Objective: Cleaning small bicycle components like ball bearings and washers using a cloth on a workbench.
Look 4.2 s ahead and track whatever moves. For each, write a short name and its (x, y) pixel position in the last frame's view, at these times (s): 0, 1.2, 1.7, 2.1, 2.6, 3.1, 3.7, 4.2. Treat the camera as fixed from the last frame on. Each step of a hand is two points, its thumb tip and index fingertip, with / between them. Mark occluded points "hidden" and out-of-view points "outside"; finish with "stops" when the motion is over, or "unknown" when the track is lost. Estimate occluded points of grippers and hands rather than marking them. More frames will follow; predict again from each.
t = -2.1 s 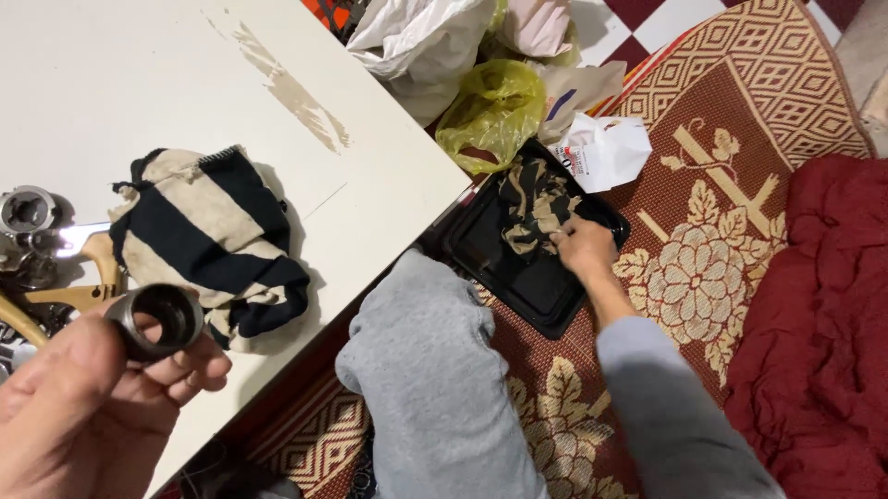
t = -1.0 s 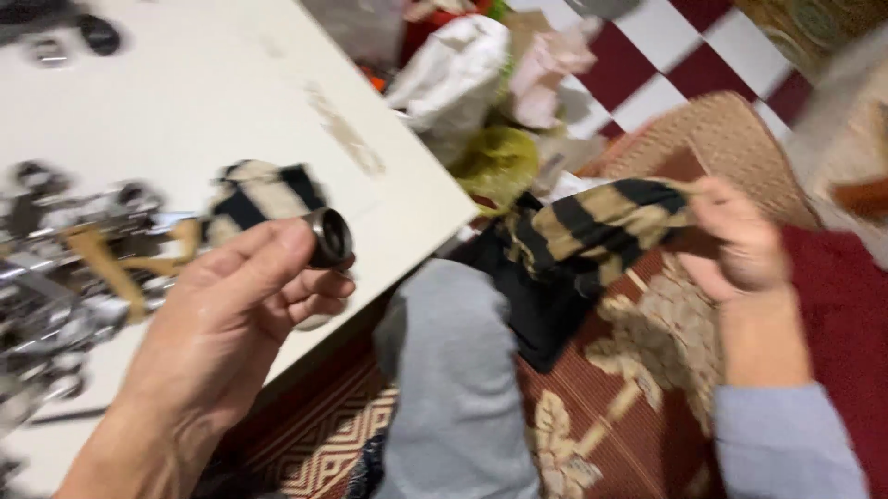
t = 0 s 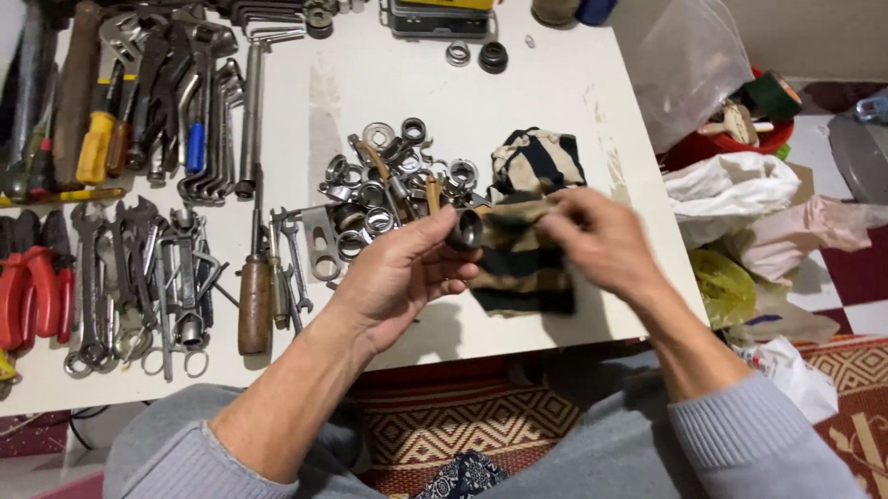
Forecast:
dark metal bearing cup: (465, 229) (520, 260) (519, 268) (507, 267) (493, 265) (492, 264) (490, 262) hidden
dirty black and tan striped rag: (520, 258) (533, 327) (532, 330) (545, 286) (525, 272) (516, 301) (545, 263) (516, 297)
left hand: (446, 210)/(467, 231) (525, 279)/(529, 238) (514, 283)/(527, 250) (482, 247)/(494, 223) (481, 227)/(504, 278) (506, 256)/(502, 253) (476, 229)/(493, 266) (503, 264)/(498, 254)
right hand: (546, 225)/(552, 216) (560, 282)/(552, 235) (553, 296)/(547, 246) (586, 267)/(573, 229) (530, 282)/(512, 261) (514, 285)/(501, 275) (555, 275)/(548, 254) (520, 286)/(505, 288)

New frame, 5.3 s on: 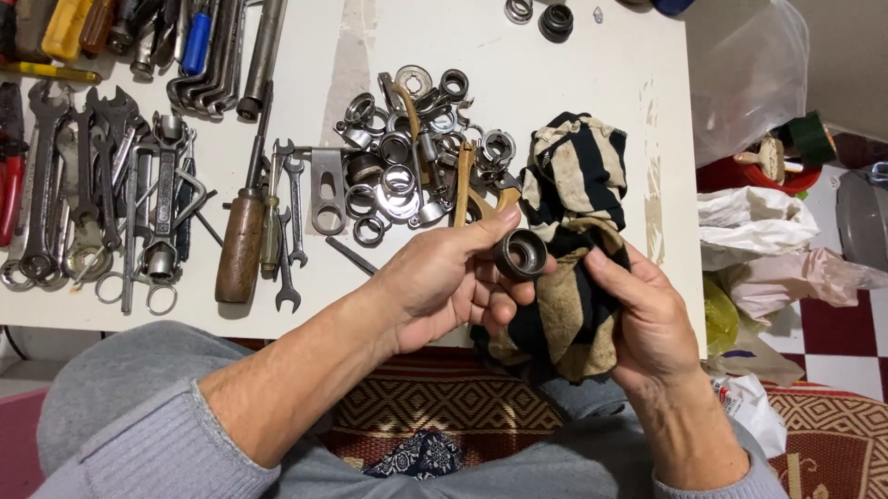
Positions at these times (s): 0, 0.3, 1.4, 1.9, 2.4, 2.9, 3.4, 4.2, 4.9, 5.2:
dark metal bearing cup: (520, 254) (515, 258) (534, 254) (543, 254) (544, 262) hidden hidden (498, 229) (497, 240) (497, 244)
dirty black and tan striped rag: (566, 305) (572, 304) (560, 304) (547, 327) (561, 311) (549, 337) (536, 328) (564, 286) (533, 282) (547, 328)
left hand: (511, 210)/(545, 270) (505, 217)/(542, 274) (521, 247)/(546, 231) (529, 273)/(552, 228) (531, 277)/(549, 232) (543, 291)/(578, 246) (534, 272)/(540, 250) (486, 206)/(513, 205) (522, 257)/(526, 261) (541, 290)/(560, 258)
right hand: (596, 256)/(573, 228) (600, 254)/(577, 228) (579, 302)/(576, 256) (556, 293)/(540, 268) (561, 301)/(545, 276) (583, 293)/(565, 264) (545, 308)/(529, 285) (618, 284)/(612, 237) (548, 303)/(518, 282) (559, 314)/(547, 276)

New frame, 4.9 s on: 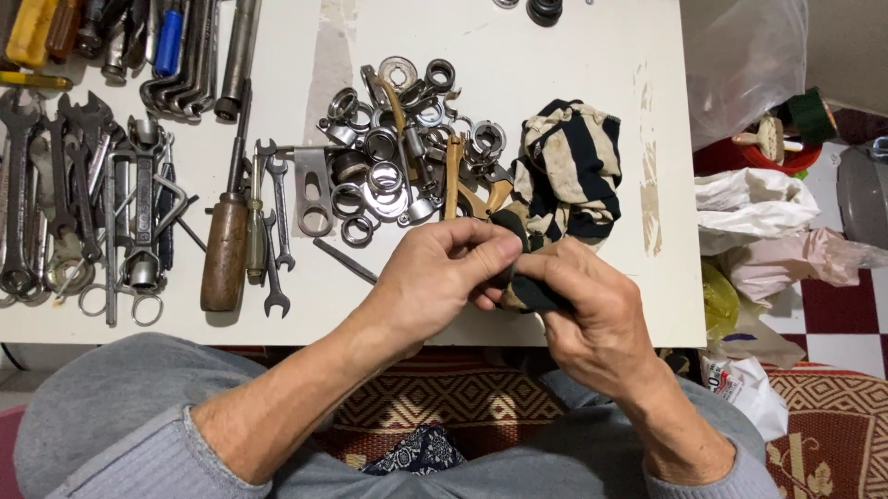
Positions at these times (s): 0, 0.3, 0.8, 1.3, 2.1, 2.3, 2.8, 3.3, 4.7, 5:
dark metal bearing cup: (487, 232) (487, 237) (486, 245) (493, 269) (489, 276) (490, 277) (491, 270) (494, 278) (486, 281) (488, 283)
dirty black and tan striped rag: (524, 274) (539, 320) (545, 303) (561, 302) (561, 298) (557, 297) (538, 318) stops
left hand: (512, 250)/(517, 253) (530, 283)/(549, 251) (462, 219)/(502, 221) (477, 235)/(515, 257) (477, 233)/(512, 276) (479, 232)/(510, 277) (489, 231)/(497, 277) (483, 231)/(513, 275) (480, 226)/(509, 291) (481, 228)/(504, 293)
right hand: (540, 295)/(509, 275) (551, 305)/(539, 268) (584, 267)/(569, 236) (583, 269)/(567, 238) (581, 268)/(567, 239) (577, 268)/(563, 239) (547, 343)/(515, 276) (526, 336)/(497, 288) (538, 340)/(514, 290) (540, 338)/(518, 282)

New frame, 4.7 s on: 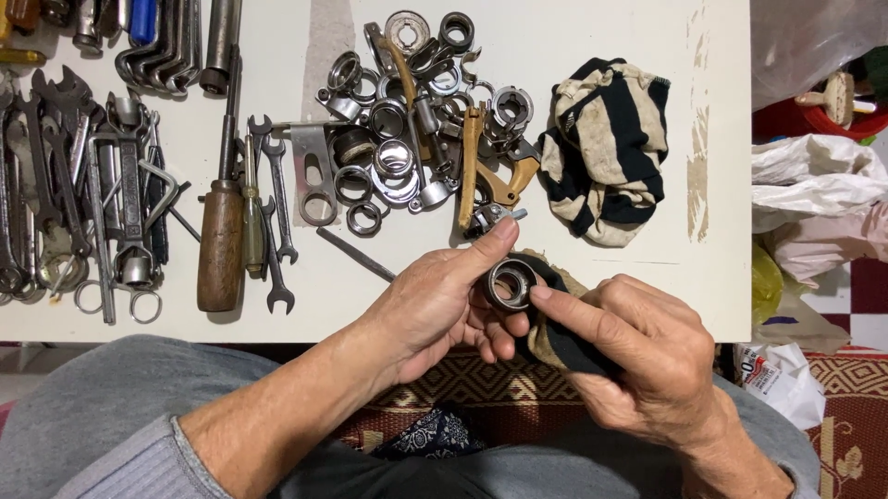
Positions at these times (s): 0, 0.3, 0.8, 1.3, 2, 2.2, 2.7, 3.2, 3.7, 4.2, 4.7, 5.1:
dark metal bearing cup: (511, 284) (512, 287) (519, 283) (514, 272) (520, 275) (519, 272) (531, 278) (529, 283) (528, 274) (528, 266) (532, 266) (535, 266)
dirty black and tan striped rag: (562, 326) (565, 326) (562, 327) (569, 312) (579, 300) (575, 269) (580, 264) (563, 273) (562, 265) (566, 267) (560, 272) (578, 264)
left hand: (505, 221)/(535, 295) (507, 224)/(531, 297) (514, 235)/(530, 288) (502, 221)/(524, 274) (509, 221)/(543, 278) (510, 226)/(533, 279) (522, 234)/(545, 290) (526, 240)/(543, 283) (514, 240)/(543, 239) (520, 255)/(541, 254) (524, 258)/(542, 253) (519, 258)/(541, 240)
right hand: (567, 353)/(543, 297) (569, 351)/(547, 289) (562, 346)/(537, 288) (556, 330)/(535, 274) (607, 258)/(594, 231) (595, 302)/(582, 249) (583, 258)/(582, 212) (558, 274)/(551, 235) (561, 288)/(553, 244) (561, 269)/(556, 232) (552, 282)/(548, 255) (590, 253)/(593, 209)

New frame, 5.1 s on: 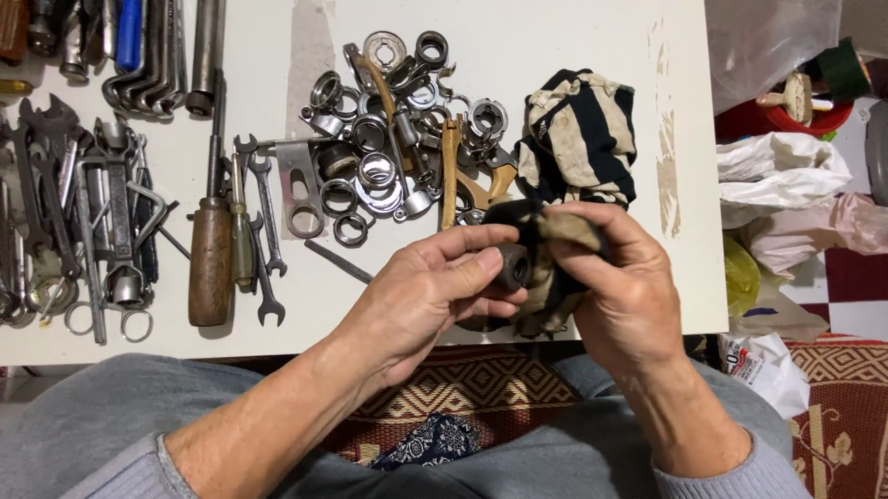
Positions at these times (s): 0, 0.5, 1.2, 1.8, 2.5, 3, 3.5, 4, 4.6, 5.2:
dark metal bearing cup: (511, 268) (506, 268) (500, 268) (501, 251) (508, 268) (496, 264) (493, 269) (499, 263) stops
dirty black and tan striped rag: (552, 263) (535, 264) (540, 276) (547, 275) (549, 274) (542, 273) (531, 271) (544, 261) stops
left hand: (494, 260)/(516, 242) (490, 256)/(516, 253) (484, 240)/(509, 263) (478, 240)/(509, 229) (490, 243)/(521, 265) (487, 224)/(515, 263) (493, 235)/(508, 271) (490, 228)/(510, 261) (482, 220)/(506, 265) (478, 228)/(509, 249)
right hand: (563, 252)/(562, 210) (527, 258)/(519, 227) (551, 295)/(530, 255) (573, 270)/(574, 224) (559, 280)/(548, 235) (538, 286)/(535, 253) (548, 301)/(523, 253) (560, 240)/(550, 215) (551, 247)/(540, 216) (535, 262)/(521, 216)

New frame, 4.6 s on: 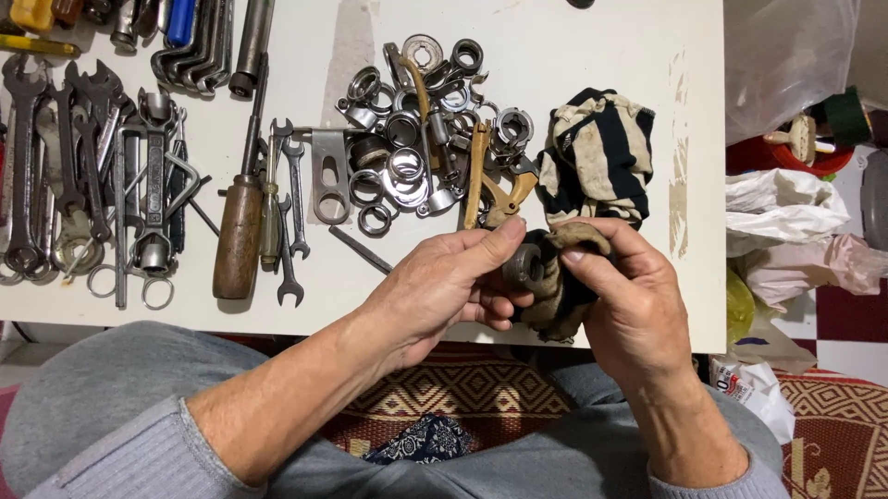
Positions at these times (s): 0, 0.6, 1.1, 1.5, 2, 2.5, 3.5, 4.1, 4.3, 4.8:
left hand: (515, 226)/(531, 272) (508, 234)/(533, 258) (527, 278)/(534, 268) (519, 280)/(528, 272) (518, 264)/(531, 268) (514, 254)/(535, 241) (521, 250)/(541, 232) (524, 250)/(548, 239) (522, 245)/(545, 244) (538, 284)/(544, 267)
right hand: (575, 259)/(566, 228) (560, 271)/(549, 227) (547, 285)/(544, 240) (540, 289)/(540, 253) (560, 277)/(564, 241) (570, 271)/(572, 233) (588, 260)/(576, 225) (576, 267)/(570, 236) (566, 279)/(564, 239) (565, 265)/(556, 251)

